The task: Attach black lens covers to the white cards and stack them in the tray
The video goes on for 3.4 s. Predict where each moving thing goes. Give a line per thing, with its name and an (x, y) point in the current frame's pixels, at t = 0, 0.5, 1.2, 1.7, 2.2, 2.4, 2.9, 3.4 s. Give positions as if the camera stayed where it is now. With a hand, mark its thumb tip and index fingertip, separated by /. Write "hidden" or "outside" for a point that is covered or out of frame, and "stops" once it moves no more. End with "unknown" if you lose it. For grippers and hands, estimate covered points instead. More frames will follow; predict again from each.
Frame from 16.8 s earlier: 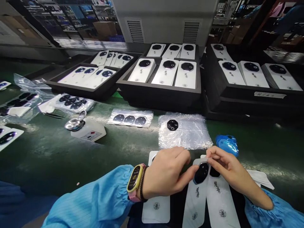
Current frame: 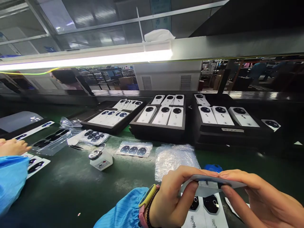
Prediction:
white card with black octagon: (211, 186) (202, 185) (202, 179) (204, 179) (204, 179) (203, 178) (196, 185) (201, 191)
black octagonal lens cover: (210, 180) (208, 177) (205, 176) (205, 176) (206, 176) (205, 175) (202, 173) (207, 170)
left hand: (198, 183)/(217, 176) (196, 184)/(201, 161) (198, 187)/(204, 159) (198, 187)/(205, 164) (198, 186)/(206, 160) (196, 184)/(204, 158) (194, 172)/(206, 152) (199, 190)/(207, 150)

